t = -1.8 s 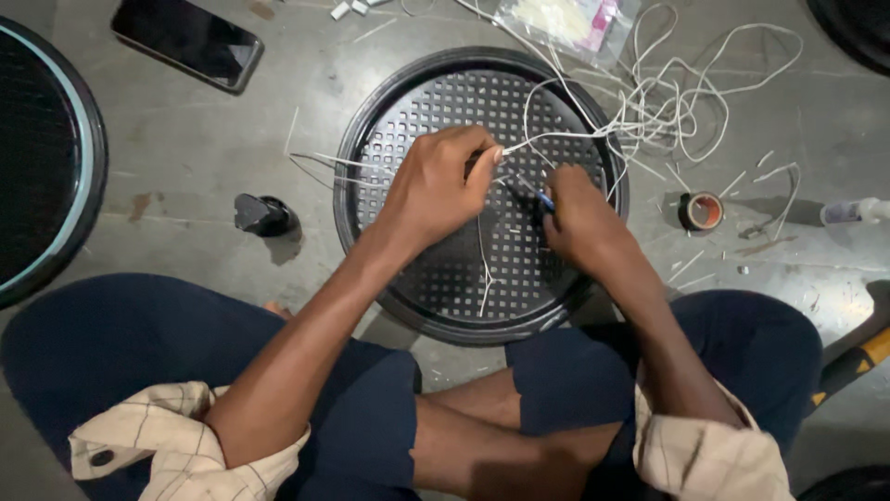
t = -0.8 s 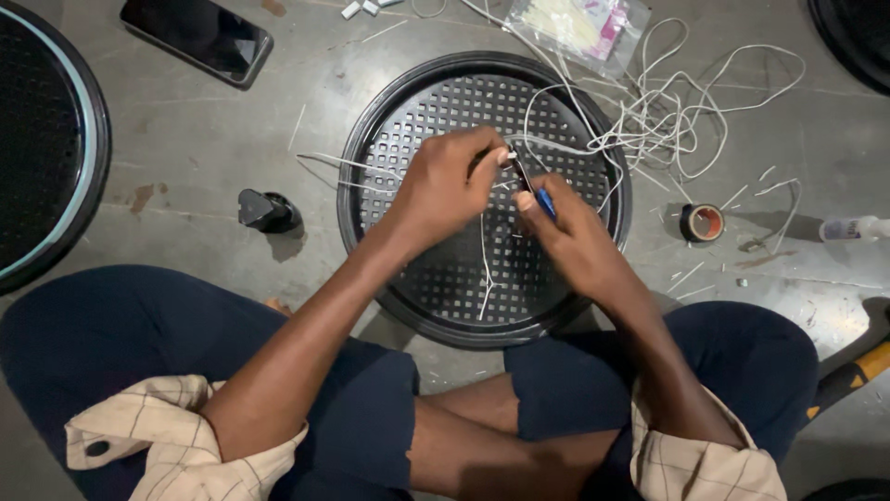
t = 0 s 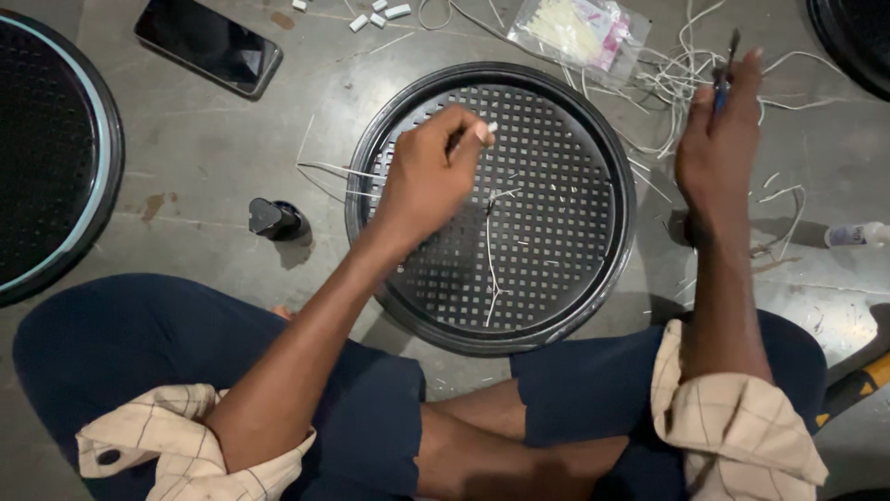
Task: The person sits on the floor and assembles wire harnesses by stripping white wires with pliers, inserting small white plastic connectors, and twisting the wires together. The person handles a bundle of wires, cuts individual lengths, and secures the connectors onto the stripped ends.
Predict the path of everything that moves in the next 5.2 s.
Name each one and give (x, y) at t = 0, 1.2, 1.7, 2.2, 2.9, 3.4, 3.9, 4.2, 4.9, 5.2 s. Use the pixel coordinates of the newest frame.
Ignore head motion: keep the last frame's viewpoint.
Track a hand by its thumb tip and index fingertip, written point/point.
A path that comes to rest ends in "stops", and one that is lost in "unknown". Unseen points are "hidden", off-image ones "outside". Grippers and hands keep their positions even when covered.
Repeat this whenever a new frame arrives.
blue-handled wire stripper pliers: (723, 81) (514, 216) (532, 200) (557, 186) (561, 186) (577, 178) (573, 184) (537, 200) (531, 206) (530, 205)
cut length of white wire: (373, 195) (398, 170) (405, 161) (413, 151) (398, 144) (430, 192) (387, 238) (379, 244) (359, 246) (355, 245)
cut length of white wire: (375, 177) (400, 168) (410, 156) (417, 150) (402, 141) (433, 174) (402, 200) (395, 203) (387, 198) (382, 201)
left hand: (479, 129)/(482, 138) (253, 2)/(243, 46) (257, 20)/(250, 52) (268, 29)/(267, 53) (184, 15)/(199, 40) (537, 190)/(541, 175) (520, 151)/(517, 148) (515, 142)/(511, 142) (520, 161)/(518, 167) (522, 164)/(517, 171)
right hand: (694, 99)/(704, 79) (483, 228)/(476, 219) (499, 217)/(498, 211) (520, 196)/(524, 184) (534, 194)/(531, 189) (552, 187)/(551, 181) (545, 182)/(544, 177) (526, 202)/(513, 198) (529, 210)/(512, 211) (530, 210)/(517, 223)

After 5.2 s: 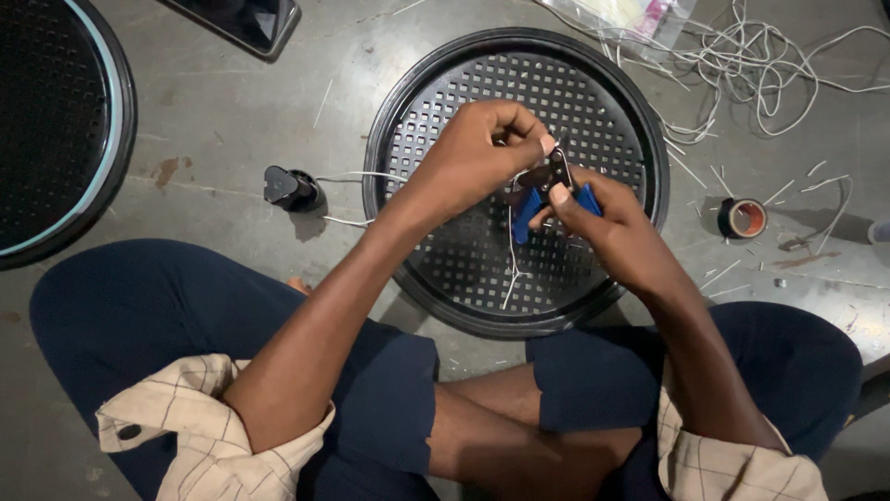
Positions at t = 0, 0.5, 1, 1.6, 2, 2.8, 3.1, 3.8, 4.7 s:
blue-handled wire stripper pliers: (553, 186) (577, 174) (634, 148) (594, 168) (594, 169) (557, 177) (559, 178) (589, 172) (576, 186)
cut length of white wire: (370, 223) (365, 219) (496, 140) (496, 140) (417, 162) (413, 167) (415, 167) (417, 165) (423, 158)
cut length of white wire: (399, 177) (390, 176) (357, 101) (425, 127) (452, 122) (448, 102) (449, 103) (455, 113) (463, 107)
left hand: (549, 141)/(542, 149) (530, 119)/(520, 124) (496, 85)/(504, 57) (537, 133)/(528, 112) (557, 152)/(561, 163) (532, 130)/(535, 148) (534, 132)/(537, 149) (550, 152)/(544, 164) (549, 182)/(537, 180)
right hand: (554, 191)/(539, 205) (572, 177)/(551, 177) (603, 148)/(594, 135) (570, 169)/(576, 160) (570, 163)/(573, 162) (549, 195)/(557, 173) (551, 196)/(559, 174) (560, 173)/(562, 172) (553, 195)/(566, 173)

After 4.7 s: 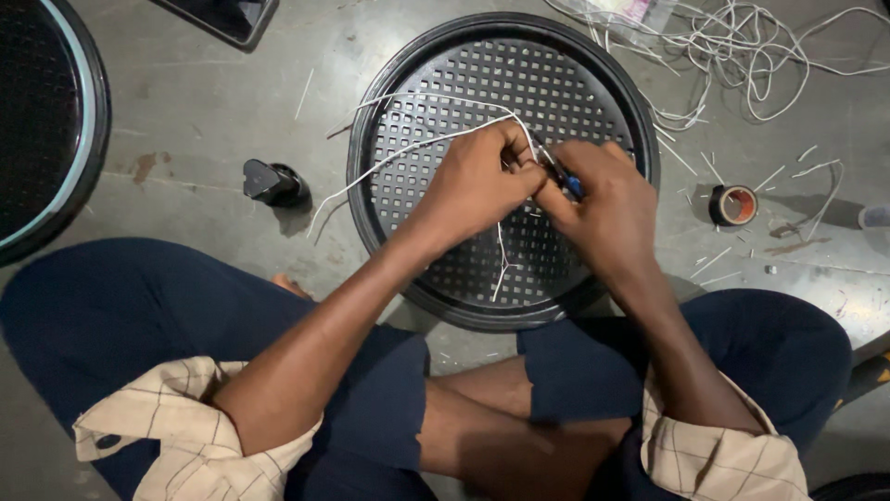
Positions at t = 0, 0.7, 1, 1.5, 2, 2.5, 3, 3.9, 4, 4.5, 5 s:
blue-handled wire stripper pliers: (562, 175) (583, 158) (586, 157) (588, 157) (588, 158) (588, 157) (590, 158) (596, 145) (594, 145) (552, 157) (547, 159)
cut length of white wire: (403, 150) (424, 147) (424, 147) (424, 147) (424, 147) (424, 147) (424, 147) (411, 149) stops
cut length of white wire: (445, 97) (444, 121) (459, 125) (452, 123) (454, 124) (456, 127) (463, 126) (388, 141) (386, 152) (398, 178) (399, 178)
left hand: (535, 172)/(522, 171) (531, 202)/(506, 203) (558, 327)/(518, 313) (512, 216)/(485, 218) (488, 178)/(467, 181) (448, 149)/(434, 149) (371, 98)/(364, 100) (541, 142)/(537, 129) (542, 143)/(540, 140) (518, 115)/(511, 111) (526, 123)/(515, 119)
right hand: (539, 185)/(551, 163) (562, 167)/(577, 151) (568, 161)/(580, 149) (568, 164)/(579, 154) (569, 160)/(582, 148) (570, 163)/(582, 152) (569, 163)/(580, 152) (564, 158)/(561, 157) (564, 155)/(562, 152) (541, 168)/(555, 163) (533, 167)/(545, 161)

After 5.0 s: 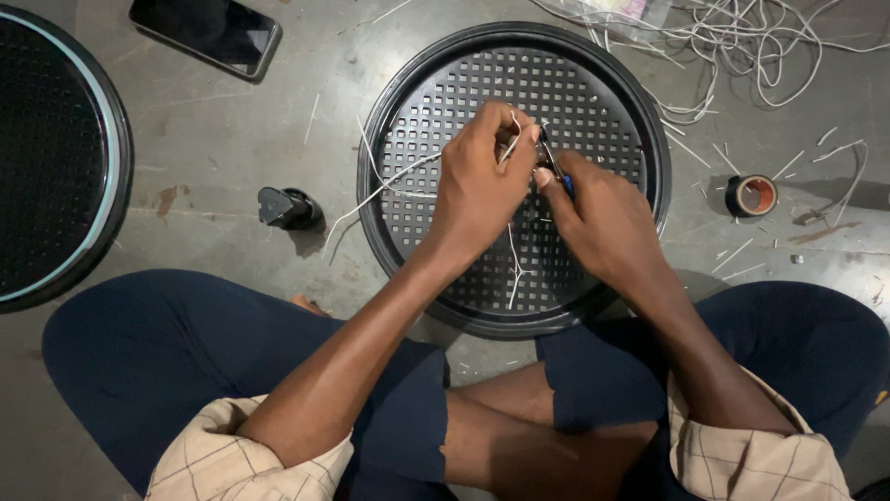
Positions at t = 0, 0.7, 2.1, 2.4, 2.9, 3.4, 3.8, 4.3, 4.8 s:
blue-handled wire stripper pliers: (555, 166) (567, 172) (560, 165) (557, 164) (587, 154) (570, 156) (563, 160) (562, 171) (612, 138)
cut length of white wire: (409, 193) (392, 184) (404, 195) (404, 194) (399, 177) (402, 176) (403, 177) (399, 173) (404, 183)
left hand: (531, 132)/(521, 128) (548, 149)/(523, 145) (534, 131)/(528, 133) (536, 135)/(526, 135) (534, 129)/(510, 137) (530, 127)/(528, 126) (535, 132)/(531, 132) (545, 148)/(513, 156) (533, 131)/(528, 140)
right hand: (541, 174)/(553, 167) (548, 179)/(558, 166) (544, 172)/(554, 155) (541, 171)/(562, 167) (572, 142)/(559, 160) (558, 164)/(565, 131) (549, 167)/(563, 152) (545, 170)/(559, 170) (593, 147)/(605, 134)

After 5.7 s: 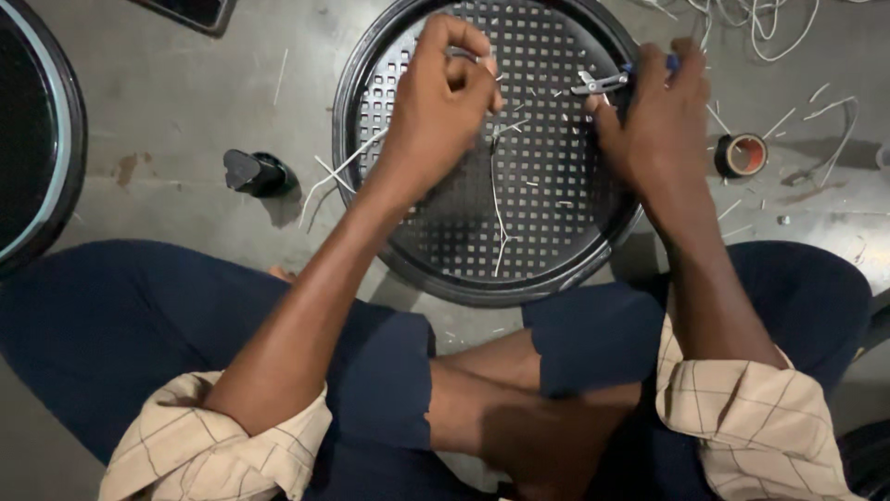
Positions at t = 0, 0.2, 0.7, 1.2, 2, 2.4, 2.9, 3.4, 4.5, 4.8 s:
blue-handled wire stripper pliers: (616, 84) (613, 88) (596, 99) stops
cut length of white wire: (375, 138) (363, 156) (421, 128) stops
cut length of white wire: (348, 186) (342, 186) (444, 127) (481, 161) (485, 154) (485, 156) (468, 243) (455, 250) (483, 204) (479, 219)
left hand: (489, 65)/(485, 52) (489, 60)/(480, 40) (474, 131)/(475, 124) (479, 165)/(480, 153) (480, 159)/(485, 156) (477, 165)/(484, 154) (508, 171)/(510, 173) (505, 178)/(508, 181) (500, 181)/(500, 172) (511, 179)/(501, 166)
right hand: (599, 108)/(649, 51) (603, 104)/(642, 64) (579, 145)/(579, 139) (547, 175)/(548, 171) (513, 238)/(519, 222) (516, 236)/(521, 220) (538, 170)/(536, 158) (523, 181)/(525, 179) (535, 180)/(532, 173) (528, 181)/(524, 170)

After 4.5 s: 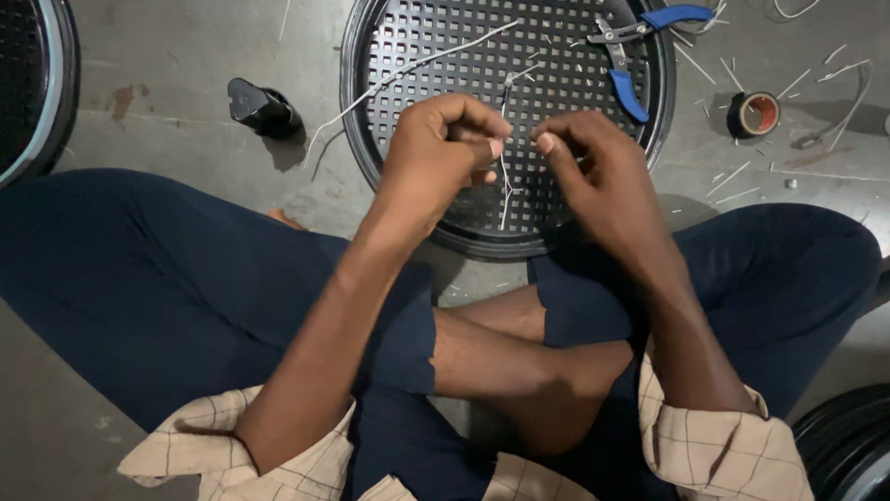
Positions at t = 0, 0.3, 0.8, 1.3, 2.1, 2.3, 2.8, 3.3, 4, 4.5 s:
cut length of white wire: (480, 170) (474, 190) (464, 199) (490, 232) (494, 241) (495, 242) (522, 190) stops
left hand: (501, 143)/(502, 131) (514, 143)/(504, 122) (473, 145)/(475, 145) (500, 173)/(505, 181) (520, 180)/(512, 190) (521, 181)/(511, 192) (521, 184)/(520, 185) (528, 188)/(519, 186) stops
right hand: (542, 146)/(540, 132) (535, 147)/(531, 132) (503, 203)/(515, 174) (534, 194)/(537, 192) (541, 192)/(547, 180) (535, 192)/(540, 176) (545, 186)/(548, 181) (548, 182)/(549, 174) (543, 194)/(544, 177) (535, 193)/(542, 179)

